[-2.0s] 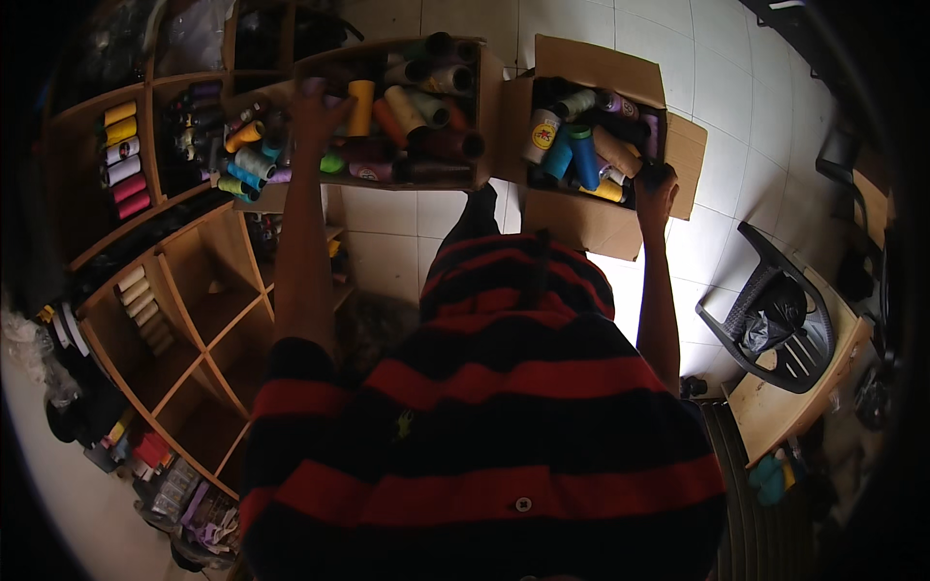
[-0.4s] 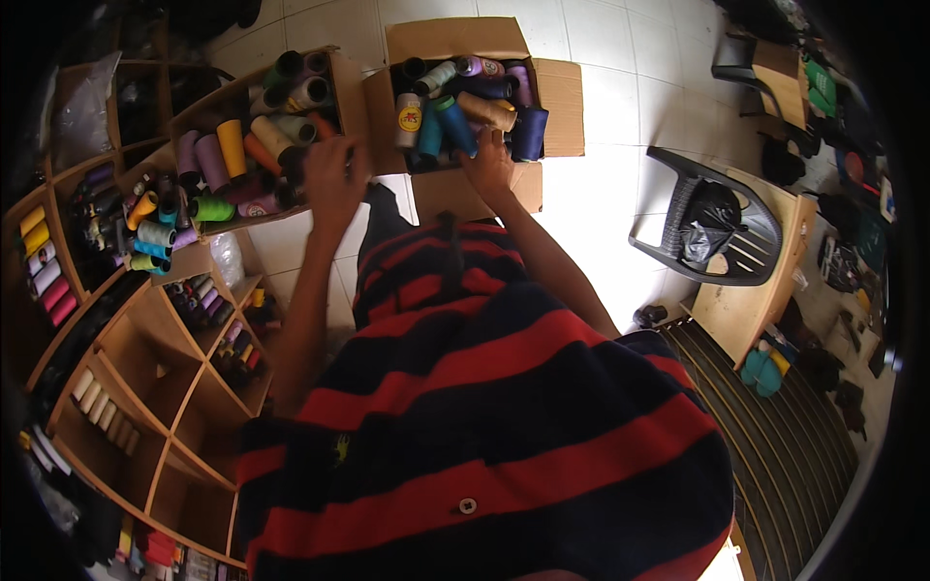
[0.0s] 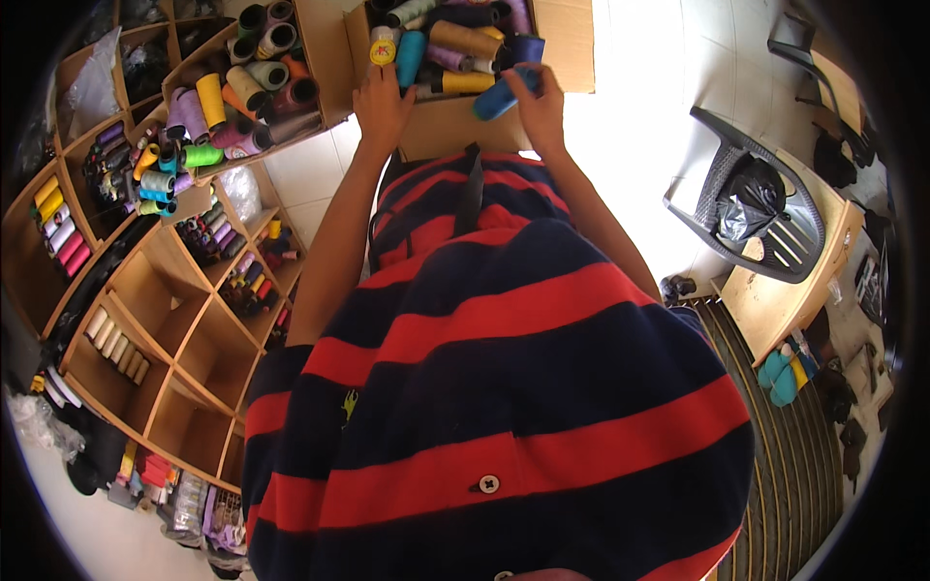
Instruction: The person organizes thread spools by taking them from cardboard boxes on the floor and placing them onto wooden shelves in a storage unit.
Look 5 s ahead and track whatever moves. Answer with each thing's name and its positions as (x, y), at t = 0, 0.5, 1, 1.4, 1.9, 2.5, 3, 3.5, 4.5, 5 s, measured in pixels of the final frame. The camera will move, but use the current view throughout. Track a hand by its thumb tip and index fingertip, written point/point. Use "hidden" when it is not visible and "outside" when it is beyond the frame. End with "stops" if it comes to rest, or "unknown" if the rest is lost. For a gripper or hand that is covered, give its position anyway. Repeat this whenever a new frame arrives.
blue thread spool: (504, 93) (509, 120) (506, 117) (474, 93) (419, 50) (429, 46) (438, 42) stops
slim navy thread spool: (468, 15) (468, 15) (468, 15) (468, 15) (468, 15) (467, 16) (520, 8) (491, 13) hidden hidden
left hand: (413, 89)/(392, 69) (403, 88)/(381, 88) (384, 112)/(381, 103) (386, 68)/(371, 55) (410, 72)/(399, 41) (431, 65)/(420, 25) (412, 93)/(399, 66) (394, 120)/(387, 100) (292, 247)/(290, 241) (299, 262)/(299, 258)
right hand: (505, 76)/(516, 70) (512, 74)/(503, 82) (484, 91)/(490, 86) (461, 78)/(478, 62) (435, 50)/(436, 25) (488, 31)/(493, 7) (539, 2)/outside (486, 16)/outside outside outside

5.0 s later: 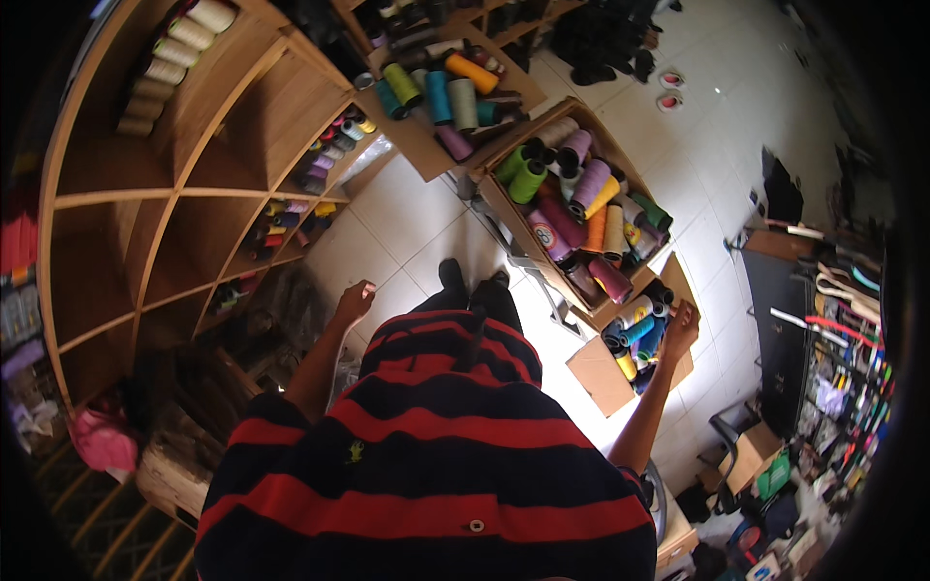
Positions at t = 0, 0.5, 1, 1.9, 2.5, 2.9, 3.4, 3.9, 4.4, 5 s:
grey-green thread spool: (464, 103) (464, 103) (464, 103) (474, 115) (476, 148) (446, 89) (472, 60) (500, 33) (516, 224) (568, 252)
left hand: (374, 291)/(373, 286) (421, 195)/(423, 200) (438, 131)/(445, 135) (436, 115)/(447, 66) (435, 98)/(450, 62) (431, 96)/(445, 66) (429, 80)/(438, 60) (445, 143)/(465, 135) (432, 143)/(447, 136) (430, 126)/(425, 113)
right hand: (682, 302)/(681, 299) (662, 263)/(642, 237) (752, 189)/(656, 157) (467, 139)/(493, 139) (491, 141)/(493, 147) (434, 85)/(454, 96) outside (477, 6)/(494, 22) (534, 206)/(524, 212) (573, 233)/(572, 228)

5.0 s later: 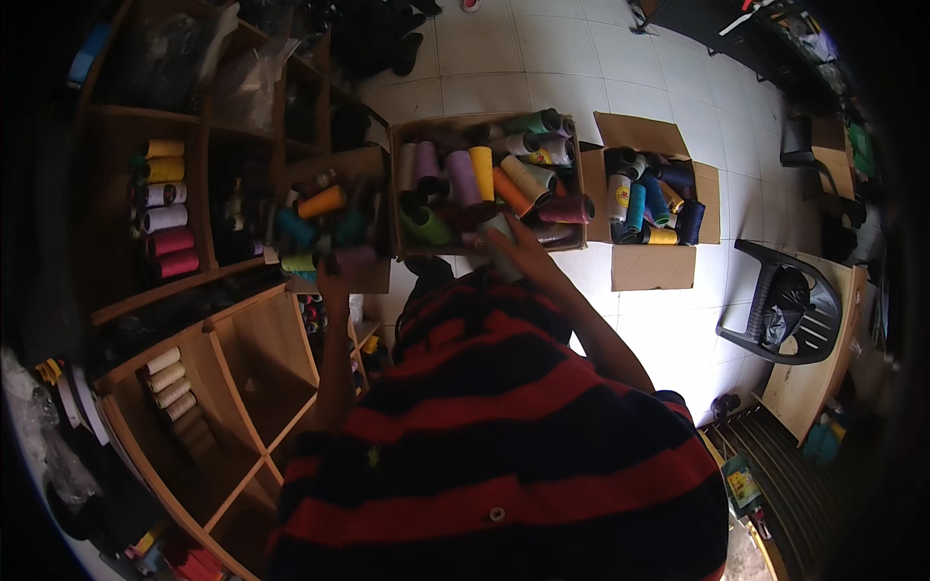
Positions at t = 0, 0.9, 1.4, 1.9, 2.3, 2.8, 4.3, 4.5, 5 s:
grey-green thread spool: (501, 247) (394, 256) (361, 262) (366, 257) (366, 265) hidden hidden hidden hidden
mauve thread spool: (356, 257) (366, 264) (332, 272) (337, 266) (344, 266) hidden hidden (351, 250) (351, 250)
lavender thread spool: (462, 177) (462, 177) (462, 177) (462, 177) (462, 177) (460, 200) (548, 171) (550, 168) (561, 169)
left hand: (345, 260)/(334, 254) (374, 251)/(375, 241) (344, 255)/(342, 239) (350, 249)/(348, 234) (364, 261)/(352, 242) (387, 260)/(383, 236) (383, 235)/(375, 218) (426, 225)/(426, 210) (459, 235)/(457, 214)
right hand: (488, 232)/(492, 218) (405, 192)/(408, 183) (425, 166)/(433, 139) (440, 163)/(446, 143) (442, 167)/(444, 158) (474, 168)/(479, 151) (550, 186)/(569, 168) (550, 185)/(568, 163) (556, 184)/(568, 160)

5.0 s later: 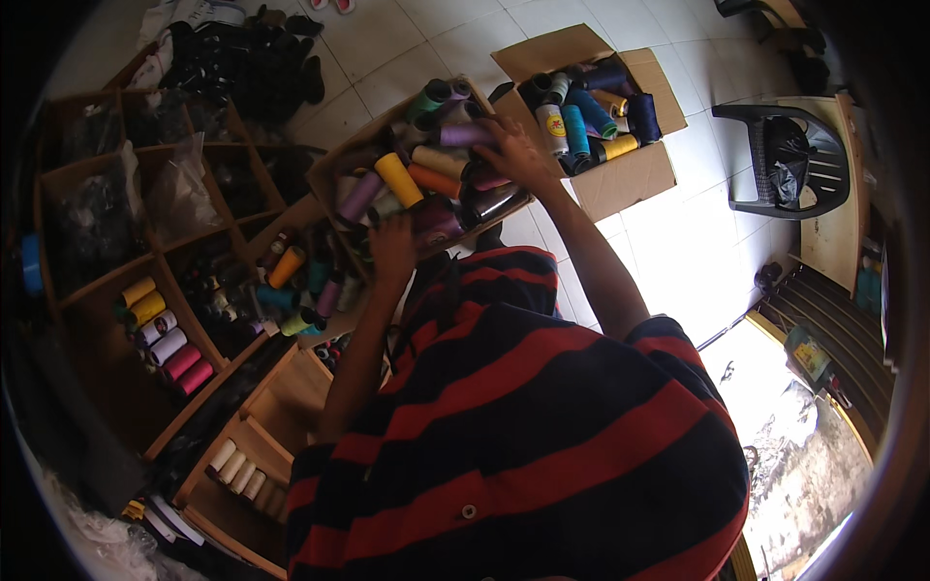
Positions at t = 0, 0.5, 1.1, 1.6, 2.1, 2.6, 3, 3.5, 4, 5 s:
tan thread spool: (439, 161) (433, 161) (519, 184) (536, 230) (543, 232) (506, 222) (421, 160) (434, 160) stops
lavender thread spool: (465, 135) (465, 135) (465, 135) (465, 135) (465, 135) (465, 135) (465, 135) (466, 117) (507, 149) (488, 105)
left hand: (416, 238)/(405, 220) (417, 210)/(396, 172) (415, 203)/(407, 168) (446, 195)/(441, 169) (360, 205)/(338, 189) (340, 211)/(333, 202) (371, 205)/(351, 193) (371, 213)/(348, 195) (392, 187)/(388, 168) (358, 209)/(351, 191)
right hand: (479, 149)/(480, 119) (458, 191)/(453, 166) (534, 146)/(525, 151) (526, 198)/(521, 203) (532, 200)/(529, 209) (483, 206)/(497, 187) (422, 171)/(422, 144) (466, 140)/(457, 119) (500, 136)/(507, 126) (471, 115)/(478, 102)

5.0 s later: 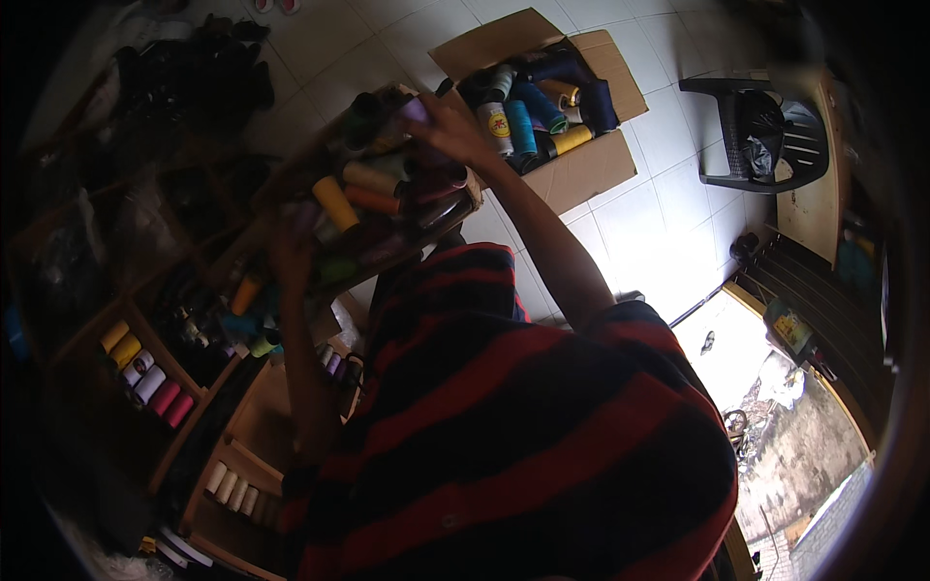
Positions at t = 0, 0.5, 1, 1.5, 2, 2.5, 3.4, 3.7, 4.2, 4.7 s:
lavender thread spool: (418, 116) (389, 102) (405, 105) (411, 170) (406, 213) (498, 200) (533, 188) (553, 175) (568, 184) (572, 173)
light purple thread spool: hidden hidden hidden hidden hidden (571, 68) (561, 67) (581, 60) (605, 115) (594, 160)
left hand: (305, 231)/(297, 213) (308, 247)/(291, 221) (310, 241)/(294, 217) (341, 225)/(322, 197) (418, 213)/(411, 199) (490, 198)/(473, 184) (532, 182)/(511, 168) (551, 178)/(536, 170) (574, 185)/(553, 163) (564, 174)/(565, 165)
right hand: (404, 127)/(413, 109) (379, 108)/(390, 93) (390, 106)/(400, 92) (403, 148)/(407, 131) (582, 119)/(600, 109) (572, 120)/(594, 100) (575, 84)/(564, 82) (603, 66)/(589, 64) (612, 98)/(609, 87) (594, 107)/(586, 104)

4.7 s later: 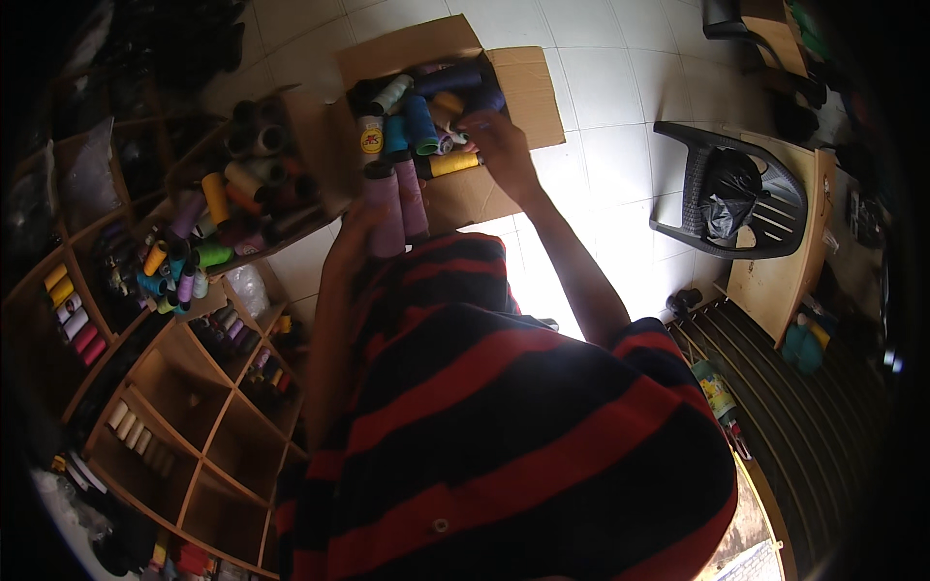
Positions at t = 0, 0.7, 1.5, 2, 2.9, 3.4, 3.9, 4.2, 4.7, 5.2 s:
lavender thread spool: (382, 209) (255, 304) (266, 466) (284, 454) (232, 456) (164, 461) stops
light purple thread spool: (411, 198) (310, 219) (187, 459) (172, 463) stops
left hand: (383, 207)/(407, 194) (260, 289)/(278, 256) (266, 451)/(266, 437) (287, 445)/(290, 430) (237, 448)/(235, 431) (178, 479)/(194, 502) (179, 481)/(187, 496) (181, 481)/(188, 498) (185, 454)/(181, 478) (202, 425)/(185, 441)
right hand: (468, 132)/(461, 127) (321, 201)/(316, 176) (193, 443)/(177, 438) (174, 452)/(163, 453) (186, 453)/(183, 449) (177, 446)/(165, 439) (169, 445)/(157, 442) (169, 445)/(156, 442) (174, 439)/(164, 434) (177, 401)/(169, 394)

